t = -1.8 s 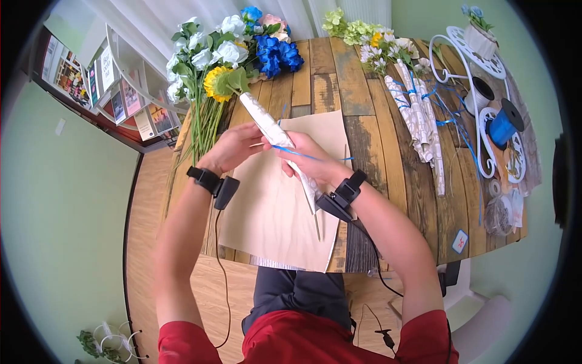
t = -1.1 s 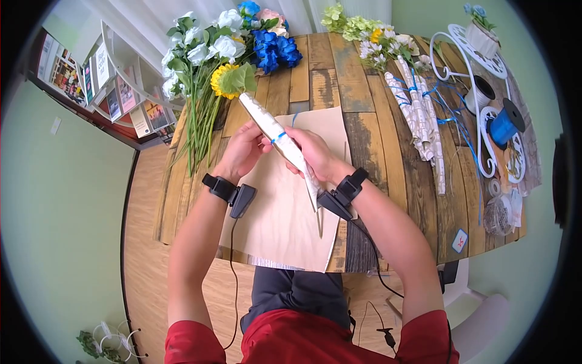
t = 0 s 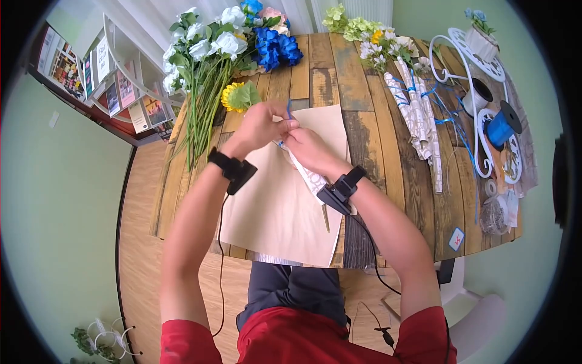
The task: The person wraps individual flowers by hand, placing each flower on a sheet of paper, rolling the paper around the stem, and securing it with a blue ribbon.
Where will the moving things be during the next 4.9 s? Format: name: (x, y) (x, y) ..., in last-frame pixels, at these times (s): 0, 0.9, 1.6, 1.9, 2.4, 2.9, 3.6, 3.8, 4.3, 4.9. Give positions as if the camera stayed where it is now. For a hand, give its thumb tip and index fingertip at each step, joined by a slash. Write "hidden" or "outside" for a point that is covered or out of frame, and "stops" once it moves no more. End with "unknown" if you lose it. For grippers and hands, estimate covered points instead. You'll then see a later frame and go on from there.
yellow sunflower stem: (239, 96) (246, 91) (258, 87) (262, 82) (267, 76) (268, 76) (283, 72) (281, 70) (285, 46) (398, 24)
printed wrapping paper sheet: (297, 164) (302, 154) (302, 155) (294, 156) (293, 147) (301, 135) (309, 134) (309, 131) (329, 121) (401, 56)
blue ribbon piece: (287, 123) (294, 123) (299, 113) (303, 119) (301, 120) (298, 115) (305, 118) (308, 115) (342, 102) hidden
left hand: (292, 121)/(289, 118) (284, 119)/(283, 121) (296, 138)/(296, 139) (288, 126)/(282, 127) (284, 120)/(287, 124) (275, 114)/(279, 118) (293, 124)/(292, 129) (299, 121)/(300, 129) (332, 118)/(336, 124) (281, 166)/(272, 141)
right hand: (287, 133)/(284, 141) (290, 126)/(291, 132) (291, 122)/(294, 127) (293, 124)/(296, 129) (296, 122)/(296, 125) (309, 115)/(300, 119) (310, 111)/(298, 121) (311, 108)/(306, 114) (327, 96)/(328, 102) (411, 80)/(412, 77)

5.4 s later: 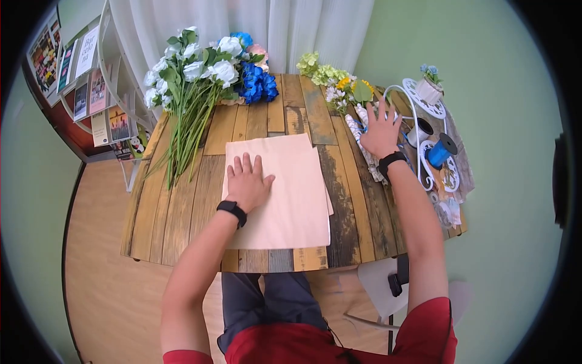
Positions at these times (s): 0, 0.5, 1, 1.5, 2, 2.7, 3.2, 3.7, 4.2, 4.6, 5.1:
stack of beige paper sheets: (277, 191) (277, 182) (271, 122) (280, 146) (279, 185) (277, 179) (277, 178) (276, 181) (276, 185) (277, 189) (279, 192)
left hand: (270, 176)/(255, 156) (242, 172)/(218, 153) (223, 140)/(225, 137) (239, 157)/(238, 163) (241, 182)/(236, 185) (237, 173)/(234, 180) (237, 175)/(235, 181) (236, 175)/(233, 182) (236, 178)/(232, 185) (235, 182)/(230, 189) (236, 188)/(227, 191)
right hand: (372, 127)/(374, 110) (310, 164)/(314, 166) (325, 123)/(324, 121) (322, 146)/(322, 149) (315, 174)/(316, 177) (317, 165)/(318, 172) (320, 153)/(318, 164) (341, 140)/(329, 146) (317, 155)/(319, 164) (319, 159)/(322, 167) (318, 160)/(322, 169)

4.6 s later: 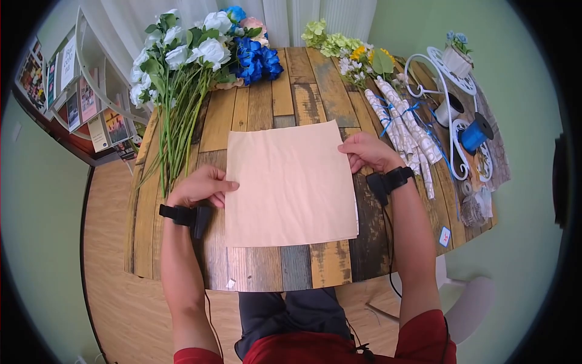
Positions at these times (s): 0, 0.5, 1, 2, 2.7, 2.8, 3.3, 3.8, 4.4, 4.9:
yellow sunflower stem: (382, 61) (382, 61) (382, 61) (368, 9) (311, 19) (309, 26) (316, 36) (281, 36) (307, 39) (372, 24)
printed wrapping paper sheet: (408, 120) (408, 120) (408, 120) (419, 55) (351, 101) (347, 108) (346, 117) (332, 121) (342, 116) (389, 104)
blue ribbon piece: (409, 109) (409, 109) (409, 109) (412, 58) (359, 92) (356, 100) (356, 107) (335, 110) hidden hidden
stack of beige paper sheets: (289, 186) (292, 189) (298, 196) stops
left hand: (236, 185)/(232, 192) (238, 191)/(228, 196) (198, 148)/(203, 155) (207, 146)/(217, 145) (221, 144)/(229, 142) (238, 135)/(243, 130) (345, 115)/(343, 108) (333, 110)/(326, 115) (345, 116)/(335, 120) (365, 126)/(359, 122)
right hand: (339, 147)/(342, 157) (337, 148)/(342, 159) (360, 116)/(359, 132) (431, 88)/(433, 90) (364, 113)/(347, 110) (359, 119)/(344, 118) (359, 128)/(346, 129) (350, 131)/(339, 136) (357, 127)/(346, 132) (406, 119)/(392, 108)

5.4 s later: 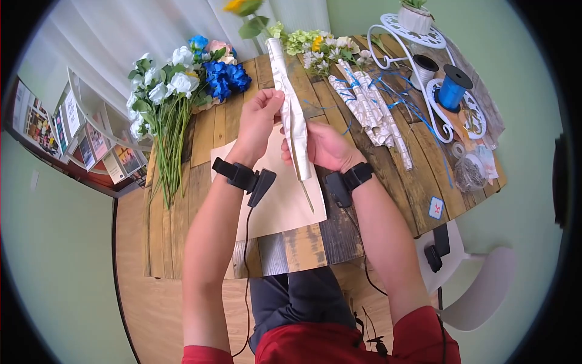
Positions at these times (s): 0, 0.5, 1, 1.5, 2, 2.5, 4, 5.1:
yellow sunflower stem: (249, 13) (321, 81) (321, 69) (320, 84) (350, 75) (364, 75) (230, 10) (114, 94)
printed wrapping paper sheet: (290, 111) (296, 153) (290, 159) (278, 172) (249, 150) (238, 159) (269, 182) (269, 182)
left hand: (281, 93)/(287, 97) (289, 137)/(292, 141) (266, 152)/(267, 164) (253, 170)/(248, 174) (203, 157)/(207, 165) (184, 162)/(189, 171) (165, 137)/(172, 141) (147, 139)/(146, 143)
right hand: (303, 115)/(283, 131) (310, 109)/(303, 106) (331, 102)/(319, 101) (322, 103)/(311, 110) (339, 97)/(335, 101) (362, 94)/(358, 100) (338, 96)/(319, 89) (359, 84)/(363, 82)

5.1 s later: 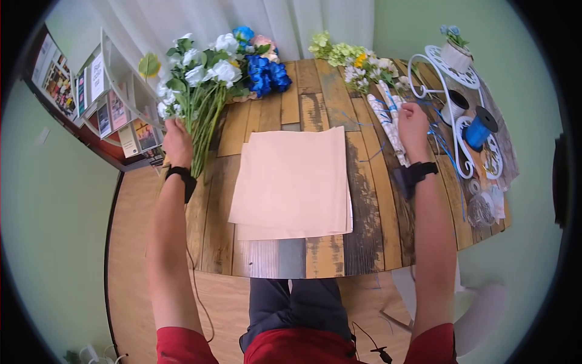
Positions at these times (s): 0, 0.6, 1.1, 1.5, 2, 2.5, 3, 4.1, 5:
yellow sunflower stem: (151, 66) (184, 54) stops
white daisy stem: hidden (381, 67) (388, 13) (377, 17) (360, 17) (370, 22) (415, 33) (384, 33) (369, 48)
printed wrapping paper sheet: hidden (399, 101) (396, 95) (389, 103) (376, 105) (380, 104) (409, 99) (384, 123) (347, 143)
blue ribbon piece: hidden (399, 102) (396, 89) (390, 98) (380, 99) (384, 116) (343, 56) hidden hidden
left hand: (179, 119)/(176, 122) (202, 139)/(194, 142) (318, 91)/(314, 94) (387, 102)/(380, 97) (375, 100)/(373, 100) (383, 134)/(378, 138) (347, 60)/(347, 68) (376, 108)/(370, 107) (336, 117)/(335, 122)
right hand: (399, 109)/(403, 108) (405, 120)/(410, 120) (394, 116)/(388, 119) (391, 126)/(382, 126) (383, 130)/(373, 133) (384, 129)/(377, 131) (402, 124)/(396, 126) (378, 137)/(380, 119) (381, 130)/(364, 125)

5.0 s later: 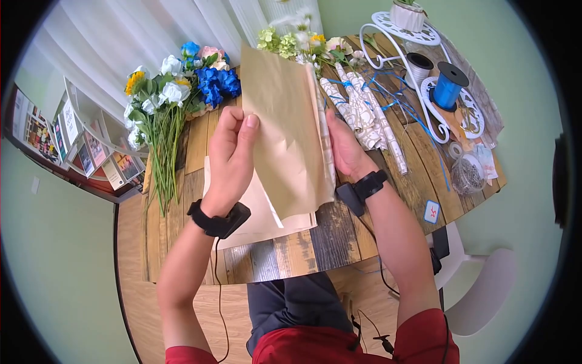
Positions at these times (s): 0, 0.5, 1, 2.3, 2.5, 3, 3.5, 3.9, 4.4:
white daisy stem: (300, 32) (306, 98) (307, 98) (149, 76) stops
printed wrapping paper sheet: (286, 136) (267, 166) (277, 173) (275, 181) (264, 185) (261, 181) (254, 187) stops
paper-wrapped sunflower with blue ribbon: (362, 109) (362, 109) (362, 109) (362, 109) (362, 109) (362, 109) (362, 109) (350, 88) (320, 66)
left hand: (252, 117)/(256, 122) (202, 155)/(206, 161) (272, 165)/(263, 164) (232, 163)/(213, 142) (216, 178)/(207, 158) (252, 200)/(242, 170) (245, 205)/(234, 174) (245, 205)/(233, 174) (233, 153)/(222, 130)
right hand: (322, 114)/(306, 113) (316, 134)/(309, 124) (303, 144)/(299, 132) (301, 152)/(303, 137) (301, 158)/(302, 140) (300, 157)/(305, 135) (358, 101)/(359, 94) (363, 105)/(366, 102) (335, 100)/(333, 93)

